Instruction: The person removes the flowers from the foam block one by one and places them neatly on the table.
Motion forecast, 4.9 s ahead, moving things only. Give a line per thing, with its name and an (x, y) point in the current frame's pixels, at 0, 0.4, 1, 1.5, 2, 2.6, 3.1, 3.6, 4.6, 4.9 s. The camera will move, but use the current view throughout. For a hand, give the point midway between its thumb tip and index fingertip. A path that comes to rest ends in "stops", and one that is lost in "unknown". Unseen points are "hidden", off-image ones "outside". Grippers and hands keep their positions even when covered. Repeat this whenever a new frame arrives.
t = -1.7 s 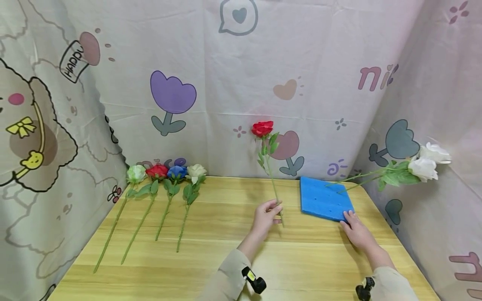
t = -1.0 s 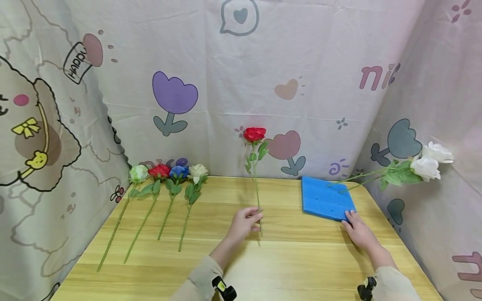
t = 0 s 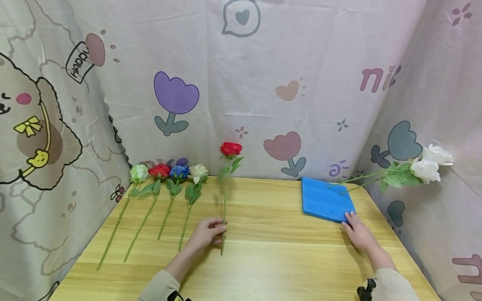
red rose: (225, 186) (218, 194) (206, 204) (205, 207) (212, 198) stops
left hand: (221, 227) (211, 233) (201, 239) (196, 240) (195, 232) (212, 209) (236, 193) (259, 182) (301, 168) (312, 169)

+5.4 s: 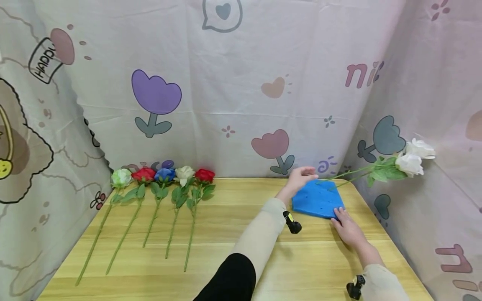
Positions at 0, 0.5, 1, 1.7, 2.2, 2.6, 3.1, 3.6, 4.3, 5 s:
white rose: (379, 168) (379, 168) (379, 168) (376, 173) (367, 169) (330, 153) (314, 141) (309, 142) (293, 146) (277, 152)
left hand: (314, 173) (321, 181) (324, 183) (323, 184) (320, 182) (317, 179) (315, 181) (314, 187) (304, 194) (284, 205)

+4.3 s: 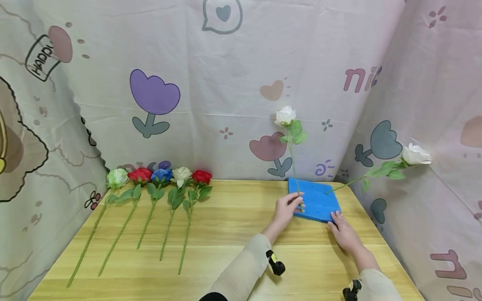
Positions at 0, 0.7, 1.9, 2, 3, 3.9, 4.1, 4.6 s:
white rose: (291, 149) (274, 154) (230, 189) (228, 194) (218, 209) stops
left hand: (301, 197) (280, 208) (228, 235) (226, 237) (215, 246) (207, 234) (210, 226) (234, 207)

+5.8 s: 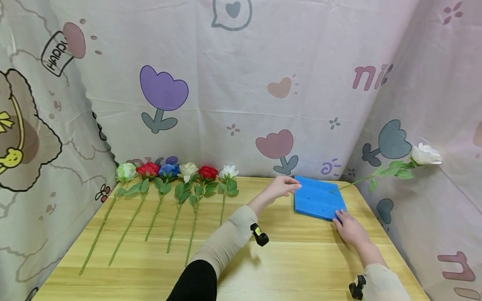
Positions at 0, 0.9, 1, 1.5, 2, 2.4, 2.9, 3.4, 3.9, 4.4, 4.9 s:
white rose: (387, 171) (387, 171) (387, 171) (387, 171) (386, 174) (389, 181) (374, 163) (338, 147) (336, 149) (331, 155) (322, 159)
left hand: (298, 186) (327, 186) (330, 188) (339, 193) (338, 192) (336, 193) (334, 190) (331, 188) (329, 193) (325, 202) (317, 208)

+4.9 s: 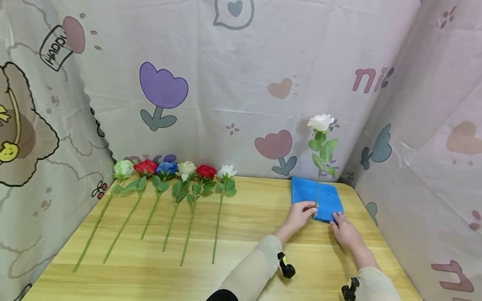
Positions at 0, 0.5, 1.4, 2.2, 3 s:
white rose: (320, 160) (304, 162) (280, 180) (260, 203) (251, 206)
left hand: (315, 209) (303, 215) (277, 235) (258, 253) (252, 248)

